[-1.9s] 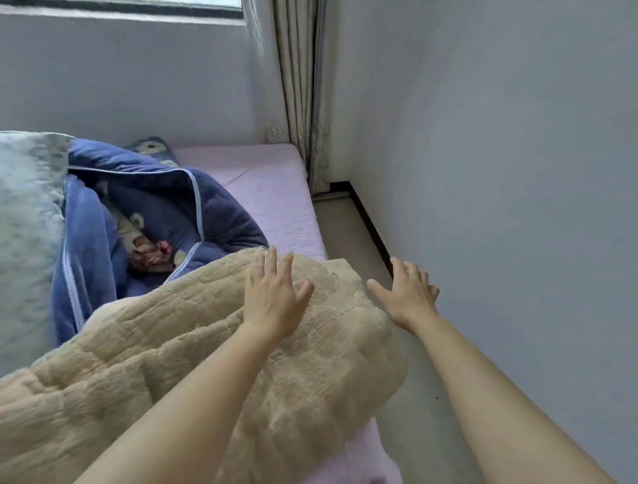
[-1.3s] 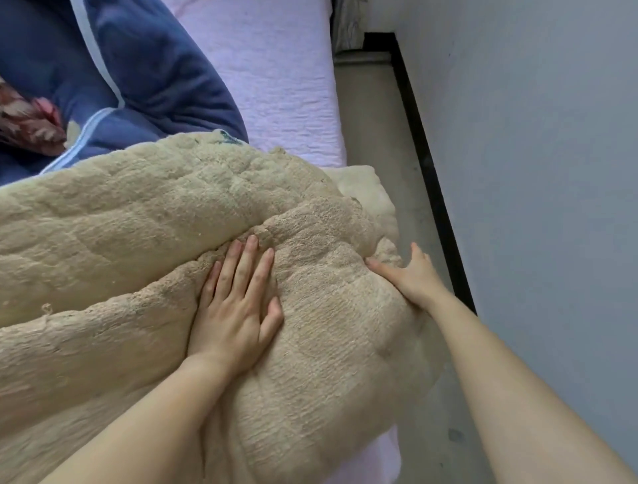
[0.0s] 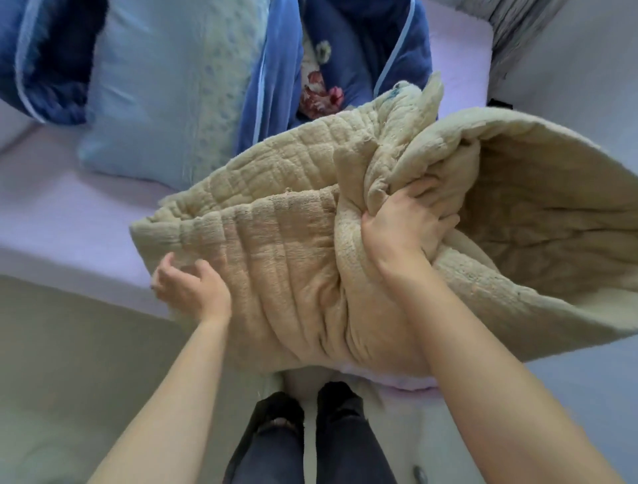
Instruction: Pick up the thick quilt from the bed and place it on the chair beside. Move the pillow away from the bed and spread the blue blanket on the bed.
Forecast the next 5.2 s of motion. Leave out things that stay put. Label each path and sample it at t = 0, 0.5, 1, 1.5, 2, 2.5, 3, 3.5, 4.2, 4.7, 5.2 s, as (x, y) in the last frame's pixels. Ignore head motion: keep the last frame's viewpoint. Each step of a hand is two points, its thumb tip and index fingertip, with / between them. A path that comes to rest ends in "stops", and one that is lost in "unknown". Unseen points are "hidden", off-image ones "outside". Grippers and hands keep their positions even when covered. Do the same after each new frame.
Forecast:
thick beige quilt: (369, 245) (342, 249) (354, 272) outside outside hidden hidden hidden outside outside outside
left hand: (196, 265)/(175, 260) (171, 284)/(200, 288) (245, 323)/(222, 314) outside unknown
right hand: (367, 210)/(440, 179) (382, 219)/(458, 198) (408, 258)/(488, 249) (319, 306)/(399, 233) outside unknown

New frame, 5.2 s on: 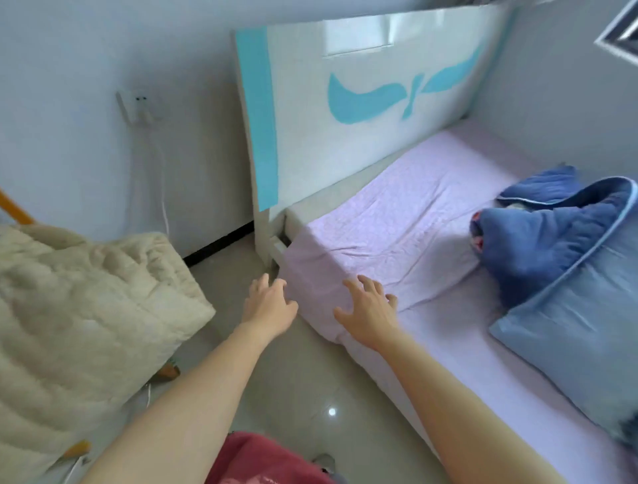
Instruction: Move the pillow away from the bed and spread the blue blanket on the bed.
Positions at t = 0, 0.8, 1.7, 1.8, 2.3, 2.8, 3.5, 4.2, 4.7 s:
light blue checked pillow: (588, 334) (588, 334) (628, 342) (634, 342) outside (592, 276) (586, 240) (551, 272) (551, 272)
blue floral blanket: (548, 234) (548, 234) (515, 237) (512, 238) (545, 253) (509, 271) (529, 287) (497, 302) (493, 291)
left hand: (291, 300)/(283, 281) (546, 275)/(542, 264) (516, 292)/(527, 267) (522, 282)/(523, 273) (500, 247)/(499, 241) (497, 277)/(497, 263) (468, 290)/(466, 288) (419, 287)/(389, 296) (435, 258)/(430, 252)
right hand: (336, 305)/(345, 277) (594, 312)/(611, 308) (549, 306)/(577, 314) (565, 304)/(583, 310) outside (598, 268)/(627, 275) (608, 243)/(597, 256) (541, 360)/(547, 354) (486, 343)/(499, 348)

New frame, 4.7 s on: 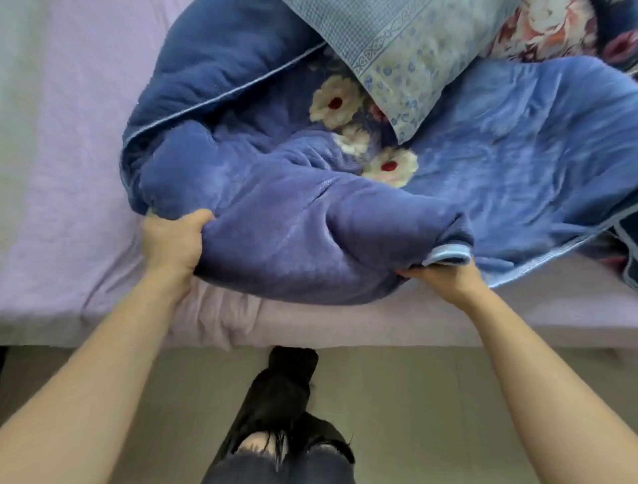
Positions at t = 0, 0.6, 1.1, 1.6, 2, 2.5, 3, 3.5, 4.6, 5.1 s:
blue floral blanket: (349, 180) (265, 249) (174, 178) outside outside (82, 165) (26, 212) (332, 210) (332, 210) (518, 177)
left hand: (217, 211)/(203, 199) (65, 319)/(12, 300) (99, 188)/(100, 122) outside outside outside outside outside (506, 352)/(519, 333) (581, 282)/(560, 235)
right hand: (391, 268)/(410, 247) (283, 383)/(286, 377) (172, 119)/(198, 139) outside (62, 153)/(60, 149) (127, 320)/(163, 287) (80, 340)/(85, 353) (144, 299)/(154, 290) (568, 365)/(580, 331) (626, 263)/outside

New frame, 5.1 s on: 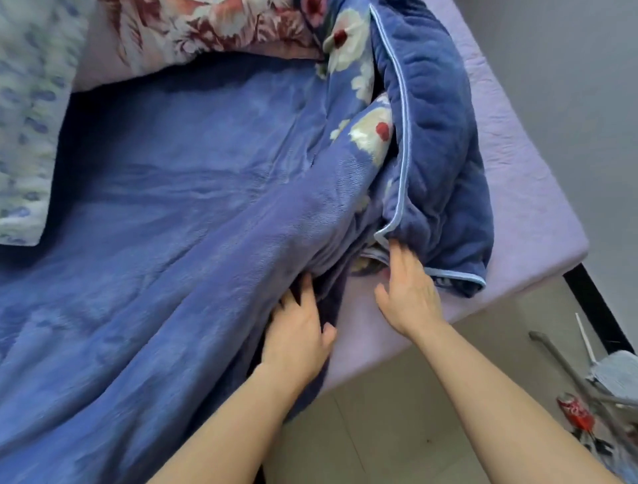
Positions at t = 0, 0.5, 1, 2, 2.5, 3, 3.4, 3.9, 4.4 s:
blue floral blanket: (219, 220) (272, 181) (351, 219) (334, 253) (424, 225) (524, 183) (549, 188) (481, 208) (510, 191)
left hand: (330, 335)/(299, 276) (289, 288)/(262, 240) (360, 342)/(356, 333) (433, 413)/(414, 393) (525, 246)/(528, 242) outside/(589, 203) outside (604, 265)/(604, 276) (517, 202)/(492, 191)
right hand: (381, 282)/(396, 235) (425, 183)/(444, 159) (434, 286)/(433, 218) (509, 323)/(506, 323) (539, 244)/(548, 199) outside outside (620, 232)/(636, 223) (548, 150)/(549, 115)

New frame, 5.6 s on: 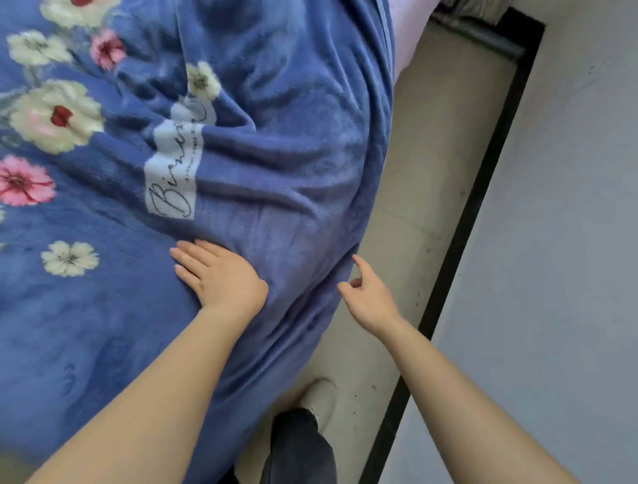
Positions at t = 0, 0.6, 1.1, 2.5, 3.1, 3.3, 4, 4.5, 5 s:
blue floral blanket: (179, 200) (190, 34) (202, 11) outside outside outside outside outside outside
left hand: (251, 280)/(192, 242) (316, 75)/(287, 38) (383, 9)/(309, 29) outside outside outside outside outside outside
right hand: (342, 282)/(352, 251) (386, 29)/outside outside outside outside outside outside outside outside

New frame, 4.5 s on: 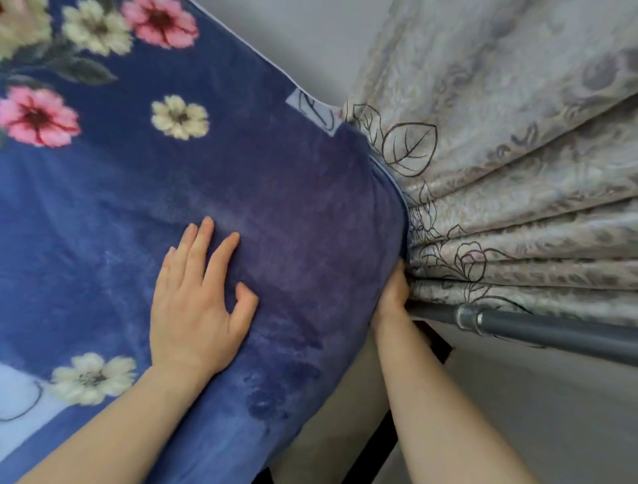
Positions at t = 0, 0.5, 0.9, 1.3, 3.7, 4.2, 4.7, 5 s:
blue floral blanket: (189, 220) (219, 261) (209, 243) (193, 213) (192, 254) (116, 357) outside outside
left hand: (237, 281)/(227, 235) (260, 294)/(258, 236) (276, 295)/(275, 244) (197, 175)/(176, 123) (302, 400)/(329, 340) outside/(198, 475) outside outside
right hand: (386, 249)/(372, 250) (410, 322)/(408, 331) (364, 318)/(361, 324) (340, 149)/(344, 132) (355, 354)/(333, 347) (236, 427)/(212, 442) outside outside

